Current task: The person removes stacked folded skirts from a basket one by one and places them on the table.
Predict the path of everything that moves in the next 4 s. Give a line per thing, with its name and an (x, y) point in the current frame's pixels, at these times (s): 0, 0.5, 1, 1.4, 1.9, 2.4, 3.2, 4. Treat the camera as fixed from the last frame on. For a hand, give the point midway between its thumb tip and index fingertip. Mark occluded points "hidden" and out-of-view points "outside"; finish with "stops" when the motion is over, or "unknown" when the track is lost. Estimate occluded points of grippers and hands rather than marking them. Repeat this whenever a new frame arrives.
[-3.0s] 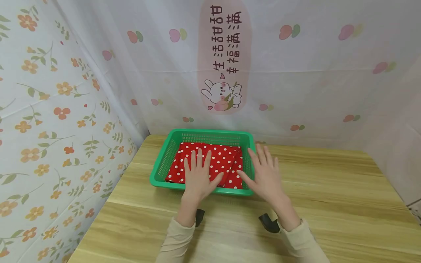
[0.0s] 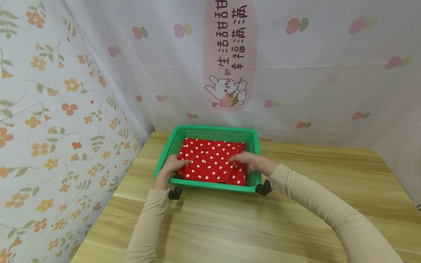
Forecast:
red polka-dot folded skirt: (211, 161) (211, 161) (210, 160) (210, 155) (215, 147) (229, 141) (259, 143) (285, 148)
left hand: (189, 161) (190, 161) (189, 160) (187, 154) (189, 145) (201, 139) (225, 140) (250, 143)
right hand: (234, 160) (237, 156) (235, 159) (236, 150) (242, 140) (258, 137) (289, 140) (319, 146)

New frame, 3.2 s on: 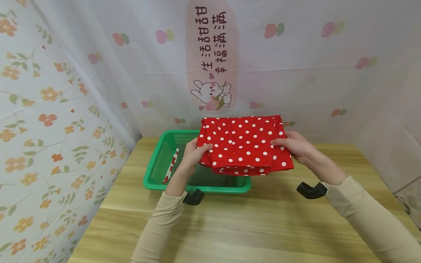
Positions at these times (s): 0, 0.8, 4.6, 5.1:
red polka-dot folded skirt: (244, 144) (269, 148) (310, 173) (305, 177)
left hand: (212, 142) (236, 145) (280, 171) (274, 173)
right hand: (274, 140) (301, 144) unknown

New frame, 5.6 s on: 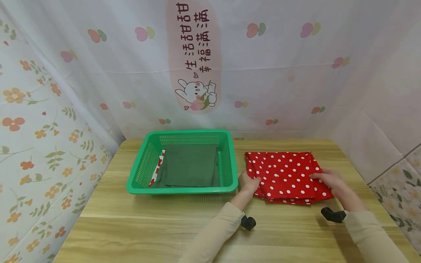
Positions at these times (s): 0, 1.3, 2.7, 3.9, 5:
left hand: (259, 176) (269, 166) (229, 156) (190, 157) (164, 151)
right hand: (317, 174) (309, 158) (258, 149) (225, 147) (210, 140)

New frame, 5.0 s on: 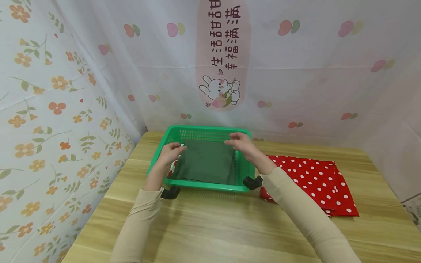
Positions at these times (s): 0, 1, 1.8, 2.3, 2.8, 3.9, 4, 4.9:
dark green folded skirt: (206, 161) (206, 161) (206, 161) (206, 160) (206, 154) (205, 152) (205, 152) (201, 152)
left hand: (184, 145) (184, 150) (187, 156) (185, 152) (183, 144) (179, 148) (178, 148) (172, 144)
right hand: (230, 139) (230, 145) (231, 154) (228, 154) (233, 144) (229, 138) (229, 139) (233, 141)

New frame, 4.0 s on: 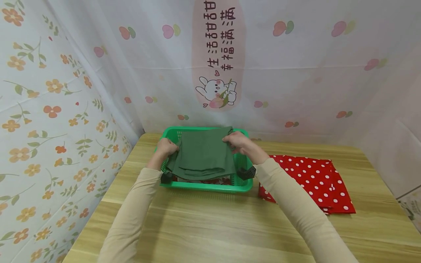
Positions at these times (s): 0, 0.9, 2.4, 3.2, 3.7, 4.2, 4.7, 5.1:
dark green folded skirt: (202, 153) (198, 153) (194, 191) (180, 214) (172, 227) (173, 234) (176, 234) (178, 234)
left hand: (176, 149) (169, 146) (159, 184) (138, 207) (128, 220) (132, 230) (138, 230) (141, 230)
right hand: (226, 139) (230, 141) (229, 180) (216, 202) (210, 216) (212, 224) stops

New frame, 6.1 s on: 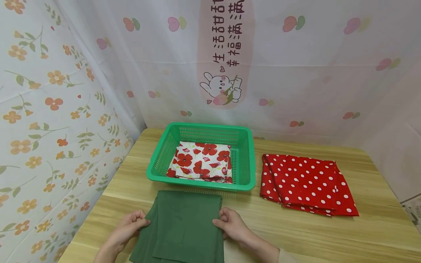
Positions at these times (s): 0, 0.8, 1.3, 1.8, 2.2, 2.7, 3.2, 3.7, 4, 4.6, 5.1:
left hand: (148, 225) (148, 230) (148, 222) (152, 184) (163, 164) (174, 147) (179, 144) (179, 145) (179, 146) (185, 150) (185, 155)
right hand: (216, 222) (221, 228) (222, 224) (222, 205) (225, 186) (223, 168) (221, 155) (221, 145) (221, 149) (226, 152) (224, 155)

